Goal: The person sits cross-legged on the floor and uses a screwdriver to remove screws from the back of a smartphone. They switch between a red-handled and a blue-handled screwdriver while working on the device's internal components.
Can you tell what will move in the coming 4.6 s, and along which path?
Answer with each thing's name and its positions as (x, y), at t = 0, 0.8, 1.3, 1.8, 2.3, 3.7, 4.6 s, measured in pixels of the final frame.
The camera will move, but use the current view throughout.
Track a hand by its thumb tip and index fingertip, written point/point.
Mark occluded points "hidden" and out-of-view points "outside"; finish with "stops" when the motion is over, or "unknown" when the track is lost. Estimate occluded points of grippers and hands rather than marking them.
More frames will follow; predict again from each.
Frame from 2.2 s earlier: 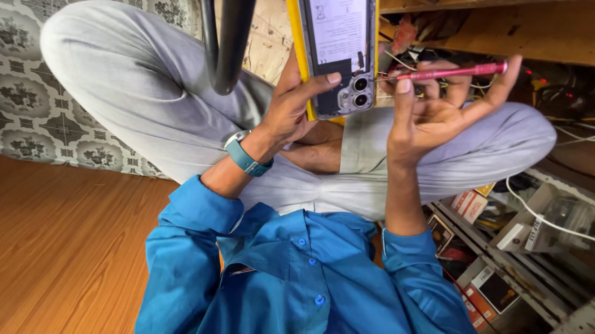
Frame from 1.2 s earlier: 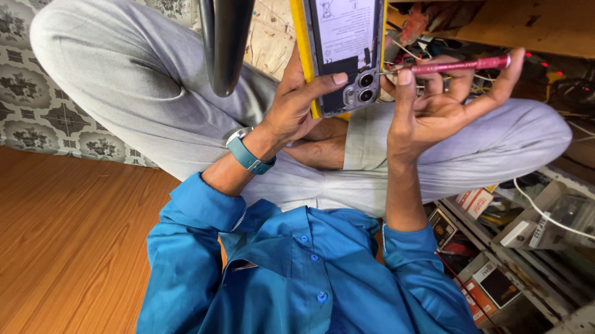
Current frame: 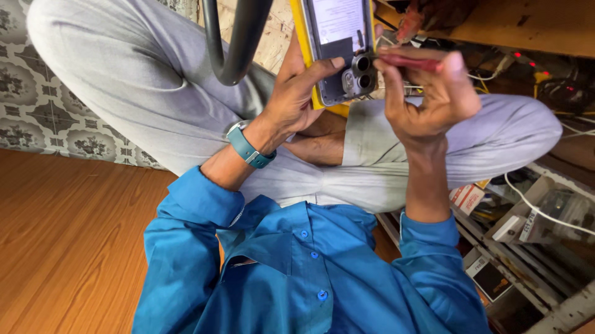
opened smartphone on yellow backing: (336, 30) (309, 72) (312, 77) (313, 80) (321, 69) (315, 68) (347, 84)
red precision screwdriver: (407, 60) (376, 119) (387, 125) (383, 127) (450, 101) (407, 125) (437, 140)
left hand: (340, 63)/(337, 4) (313, 106)/(314, 50) (313, 112)/(317, 58) (316, 115)/(319, 58) (325, 110)/(323, 44) (323, 110)/(318, 43) (351, 122)/(355, 61)
right hand: (391, 57)/(455, 53) (356, 102)/(414, 123) (361, 114)/(420, 142) (362, 115)/(421, 138) (409, 97)/(525, 111) (376, 117)/(467, 153) (410, 126)/(484, 154)

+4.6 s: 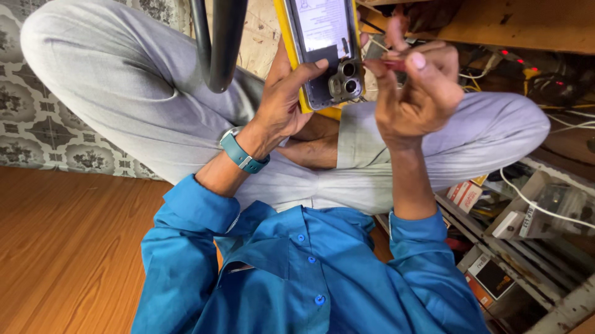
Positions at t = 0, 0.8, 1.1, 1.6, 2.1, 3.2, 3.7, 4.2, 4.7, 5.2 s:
opened smartphone on yellow backing: (320, 34) (312, 23) (306, 29) (319, 36) (322, 38) (385, 19) (377, 36) (366, 39) (331, 29) (362, 32)
red precision screwdriver: (390, 64) (382, 41) (369, 51) (382, 63) (391, 65) (569, 103) hidden hidden outside (553, 70)
left hand: (325, 67)/(326, 16) (316, 55)/(317, 2) (308, 57)/(304, 5) (320, 67)/(319, 20) (325, 70)/(320, 16) (392, 75)/(389, 3) (383, 112)/(386, 15) (374, 115)/(377, 15) (320, 98)/outside (350, 96)/outside
right hand: (372, 61)/(422, 62) (370, 45)/(418, 25) (350, 51)/(403, 38) (361, 62)/(417, 53) (373, 69)/(427, 56) (515, 75)/(594, 52) unknown

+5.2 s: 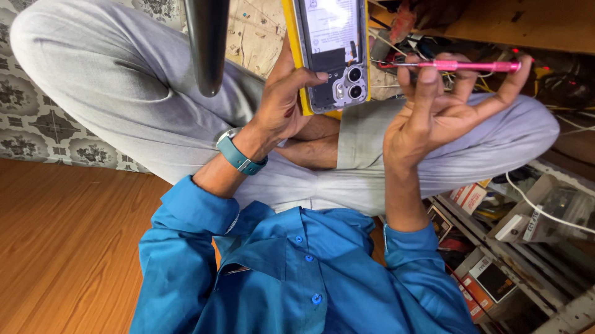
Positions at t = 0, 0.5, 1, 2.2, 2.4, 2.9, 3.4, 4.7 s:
opened smartphone on yellow backing: (330, 37) (322, 41) (315, 46) (317, 51) (316, 52) (299, 53) (301, 54) (340, 52)
red precision screwdriver: (457, 66) (394, 74) (381, 80) (375, 91) (349, 83) (320, 84) (332, 91) outside
left hand: (321, 84)/(318, 10) (310, 90)/(297, 11) (312, 88)/(295, 15) (316, 84)/(298, 20) (313, 82)/(299, 24) (296, 86)/(282, 21) (299, 85)/(285, 24) (331, 81)/(329, 27)
right hand: (426, 71)/(521, 74) (363, 79)/(462, 81) (354, 82)/(448, 87) (346, 88)/(429, 95) (328, 80)/(384, 68) (309, 89)/(345, 77) (320, 95)/(342, 93) outside

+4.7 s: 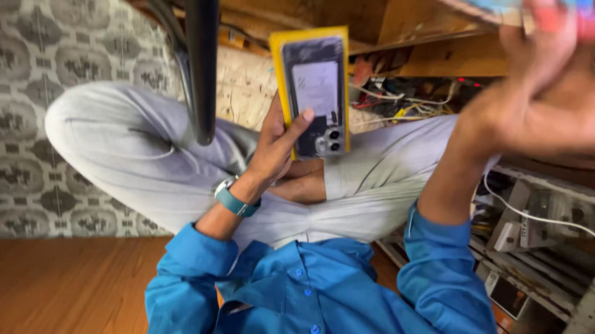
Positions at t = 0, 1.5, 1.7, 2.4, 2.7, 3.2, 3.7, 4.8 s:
opened smartphone on yellow backing: (313, 96) (316, 112) (319, 121) (314, 123) (307, 127) (307, 127) (302, 130) (298, 133)
red precision screwdriver: (558, 20) outside outside outside (393, 89) (367, 86) (358, 90) (355, 92)
left hand: (310, 116)/(303, 80) (312, 113)/(306, 84) (315, 112)/(314, 89) (307, 111)/(310, 92) (306, 117)/(309, 102) (306, 119)/(303, 102) (301, 122)/(298, 105) (298, 125)/(295, 107)
right hand: (499, 51)/(569, 32) outside outside outside (380, 83)/(466, 72) (347, 88)/(421, 79) (340, 90)/(410, 85) (335, 93)/(412, 89)

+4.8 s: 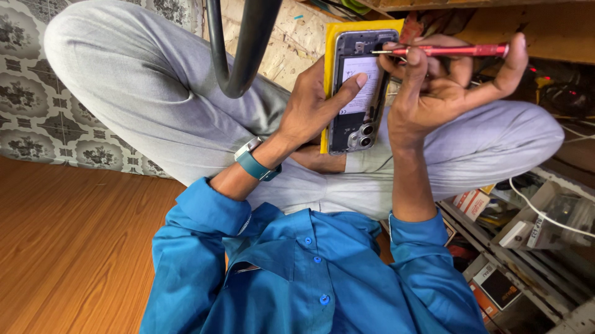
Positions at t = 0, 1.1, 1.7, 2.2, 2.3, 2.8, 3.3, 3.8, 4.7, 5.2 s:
opened smartphone on yellow backing: (359, 90) (355, 87) (354, 87) (348, 90) (347, 93) (348, 100) (350, 98) (357, 98) (364, 86) (369, 88)
red precision screwdriver: (443, 51) (440, 47) (436, 47) (400, 52) (399, 43) (409, 33) (406, 29) (412, 33) hidden hidden
left hand: (362, 82)/(360, 60) (358, 79)/(357, 56) (357, 77)/(355, 56) (348, 78)/(346, 58) (352, 77)/(349, 60) (351, 81)/(351, 77) (354, 81)/(354, 74) (362, 77)/(362, 65) (370, 62)/(371, 50) (376, 66)/(375, 54)
right hand: (416, 49)/(514, 57) (414, 42)/(512, 51) (412, 43)/(508, 55) (381, 46)/(450, 48) (376, 46)/(451, 29) (374, 39)/(454, 1) (375, 40)/(444, 3) (384, 43)/(462, 11) outside outside

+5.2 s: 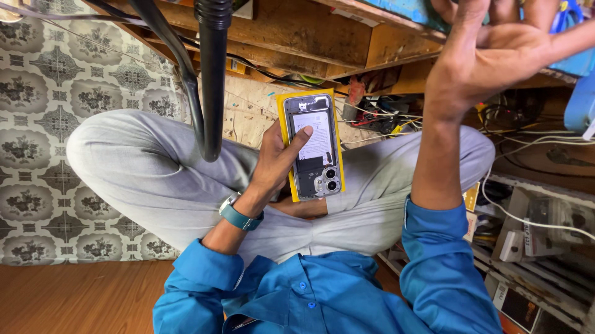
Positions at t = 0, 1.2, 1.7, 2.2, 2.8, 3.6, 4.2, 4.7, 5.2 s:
opened smartphone on yellow backing: (311, 145) (312, 144) (313, 145) (309, 140) (315, 138) (313, 139) (313, 140) (313, 141) (297, 149)
red precision screwdriver: hidden outside (456, 46) (441, 95) (385, 92) (378, 93) (381, 94) (378, 94) (344, 112)
right hand: outside outside (490, 4)/outside (410, 95)/(498, 102) (366, 96)/(436, 91) (361, 97)/(427, 97) (362, 96)/(431, 97) (359, 99)/(426, 98) (330, 114)/(381, 109)

